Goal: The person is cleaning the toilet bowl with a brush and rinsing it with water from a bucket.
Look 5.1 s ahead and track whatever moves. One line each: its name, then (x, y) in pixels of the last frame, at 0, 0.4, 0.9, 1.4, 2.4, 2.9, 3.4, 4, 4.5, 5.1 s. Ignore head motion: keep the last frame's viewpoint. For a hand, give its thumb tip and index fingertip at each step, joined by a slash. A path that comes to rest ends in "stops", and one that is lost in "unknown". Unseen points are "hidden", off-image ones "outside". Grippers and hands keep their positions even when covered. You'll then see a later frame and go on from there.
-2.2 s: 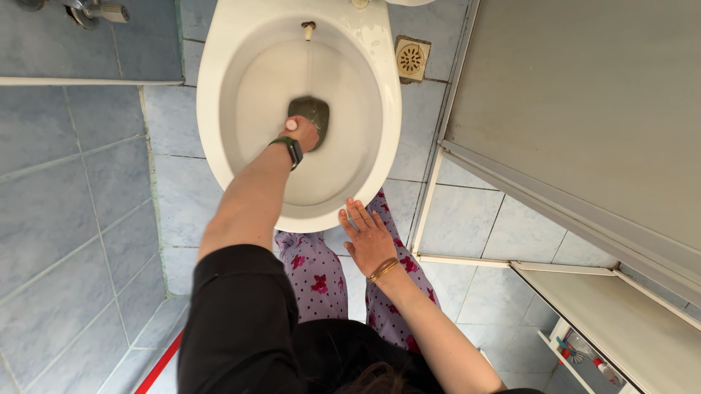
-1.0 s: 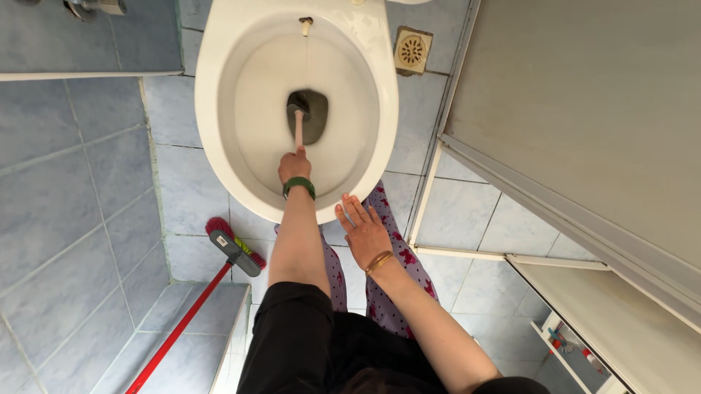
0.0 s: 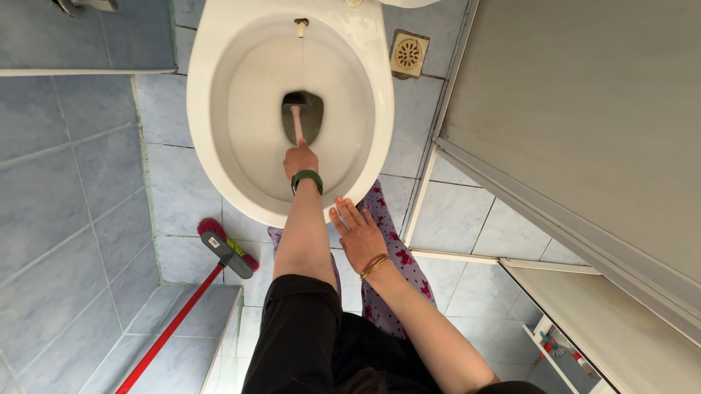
pink-handled toilet brush: (299, 136) (275, 138) (313, 164) (277, 137) (277, 122) (285, 96) (281, 138) (291, 124) (302, 139) (304, 129)
left hand: (300, 139)/(303, 155) (280, 139)/(272, 150) (304, 153)/(316, 162) (278, 143)/(282, 129) (276, 132)/(273, 130) (278, 107)/(277, 106) (284, 144)/(285, 142) (300, 121)/(291, 107) (301, 140)/(303, 150) (305, 121)/(312, 133)

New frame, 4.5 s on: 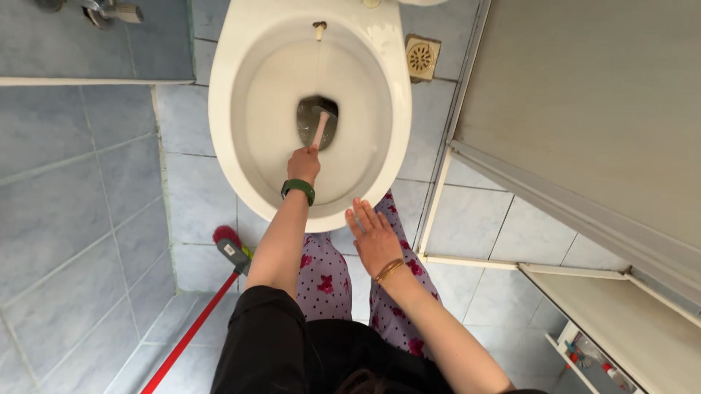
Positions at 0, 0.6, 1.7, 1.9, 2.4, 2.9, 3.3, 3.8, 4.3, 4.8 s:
pink-handled toilet brush: (315, 143) (316, 135) (312, 134) (308, 147) (295, 185) (279, 209) (251, 200) (253, 183) (268, 180) (265, 157)
metal water valve knob: (128, 13) (128, 13) (128, 13) (128, 13) (128, 13) (128, 13) (128, 13) outside (139, 6) (118, 2)
left hand: (314, 145)/(316, 155) (317, 127)/(324, 139) (312, 138)/(318, 144) (307, 164)/(304, 167) (294, 208)/(283, 195) (286, 237)/(270, 216) (250, 231)/(243, 194) (255, 217)/(243, 178) (269, 205)/(259, 175) (269, 179)/(267, 173)
right hand: (357, 243)/(350, 211) (358, 246)/(350, 214) (356, 243)/(349, 212) (356, 248)/(348, 214) (405, 308)/(402, 282) (401, 220)/(398, 196) (123, 45)/(127, 16) (119, 2)/outside (137, 20)/outside (132, 7)/outside

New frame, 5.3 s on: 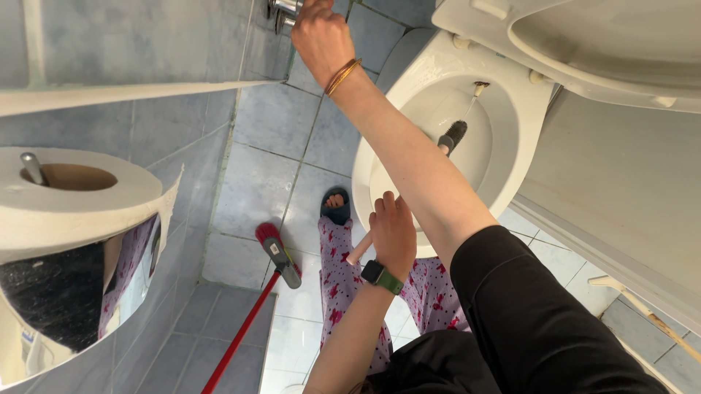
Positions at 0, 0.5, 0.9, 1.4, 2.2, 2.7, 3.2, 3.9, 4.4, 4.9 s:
pink-handled toilet brush: (404, 195) (404, 187) (423, 182) (438, 185) (395, 194) (462, 236) (451, 248) outside outside outside
metal water valve knob: (303, 13) (301, 24) (302, 25) (300, 24) (314, 26) (314, 26) (314, 26) (314, 26) hidden hidden
left hand: (402, 219)/(403, 212) (401, 210)/(399, 201) (411, 208)/(413, 208) (423, 206)/(430, 219) (394, 225)/(384, 208) (449, 292)/(449, 264) (439, 285)/(439, 260) outside outside outside
right hand: (319, 21)/(323, 3) (317, 35)/(315, 42) (322, 36)/(318, 43) (320, 32)/(318, 39) (349, 75)/(360, 20) (520, 338)/(518, 320) (578, 393)/(579, 369) outside outside outside

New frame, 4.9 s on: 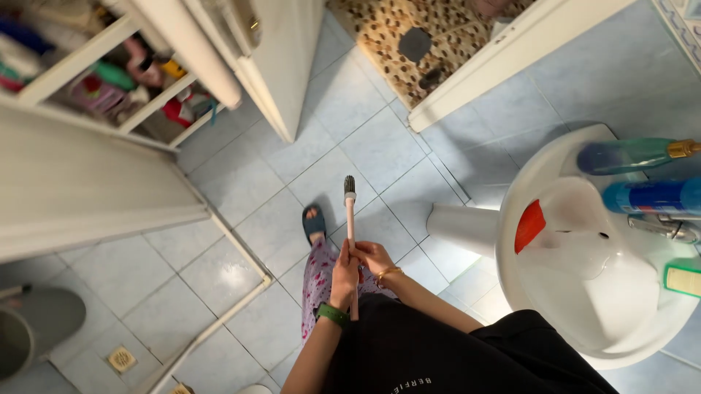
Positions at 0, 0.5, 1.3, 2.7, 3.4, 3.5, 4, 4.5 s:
pink-handled toilet brush: (352, 241) (368, 148) (433, 71) (443, 62) (443, 62) (443, 62) hidden hidden
left hand: (354, 257)/(347, 239) (338, 171)/(339, 165) (385, 100)/(383, 102) (344, 117)/(343, 117) (300, 204)/(296, 205) (296, 222)/(293, 221) (238, 349)/(240, 340) outside/(228, 387)
right hand: (351, 248)/(347, 247) (371, 148)/(363, 152) (434, 72)/(429, 74) (365, 97)/(357, 103) (298, 149)/(300, 159) (284, 164)/(286, 171) (233, 309)/(239, 308) (216, 378)/(225, 373)

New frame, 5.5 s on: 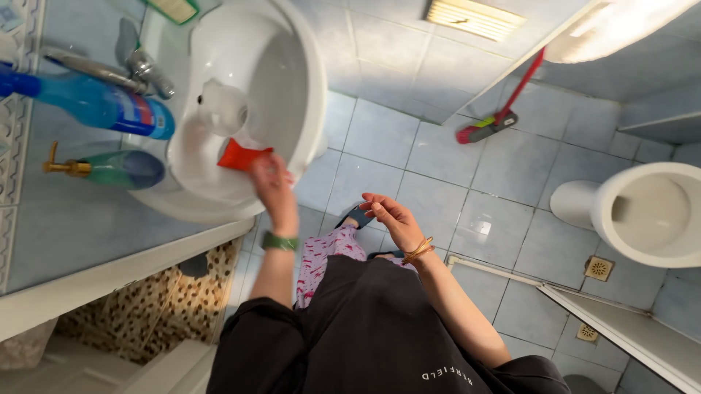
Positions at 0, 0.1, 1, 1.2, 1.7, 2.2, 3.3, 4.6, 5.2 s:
clear plastic measuring jug: (206, 164) (206, 164) (430, 101) (530, 184) (600, 341) outside outside outside outside
red cleaning cloth: (242, 156) (254, 153) (349, 182) hidden hidden hidden hidden hidden hidden
left hand: (280, 158)/(278, 158) (247, 135)/(231, 139) (412, 134)/(403, 138) (507, 201)/(500, 202) (623, 352)/(604, 331) outside outside outside outside
right hand: (377, 207)/(365, 197) (369, 199)/(359, 191) (488, 266)/(482, 251) (528, 293)/(520, 277) (585, 374)/(568, 350) outside outside outside outside

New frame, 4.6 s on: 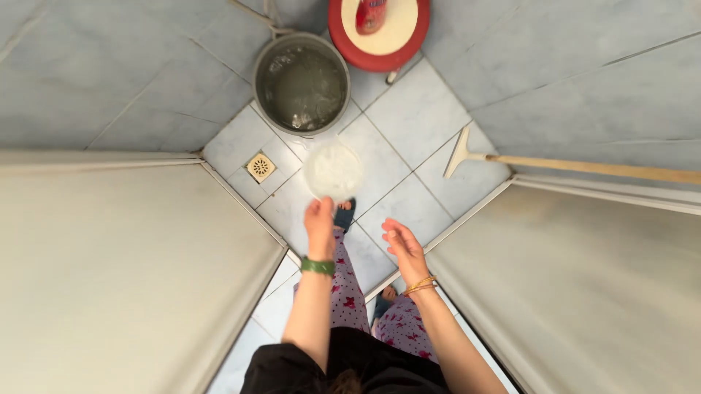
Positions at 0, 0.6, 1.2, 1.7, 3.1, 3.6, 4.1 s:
clear plastic measuring jug: (332, 171) (350, 348) outside (88, 359) outside outside outside
left hand: (327, 198)/(331, 205) (348, 378)/(358, 381) outside (82, 374)/(97, 379) outside (87, 382)/outside outside
right hand: (391, 232)/(385, 224) (388, 371)/(383, 345) outside outside outside outside outside

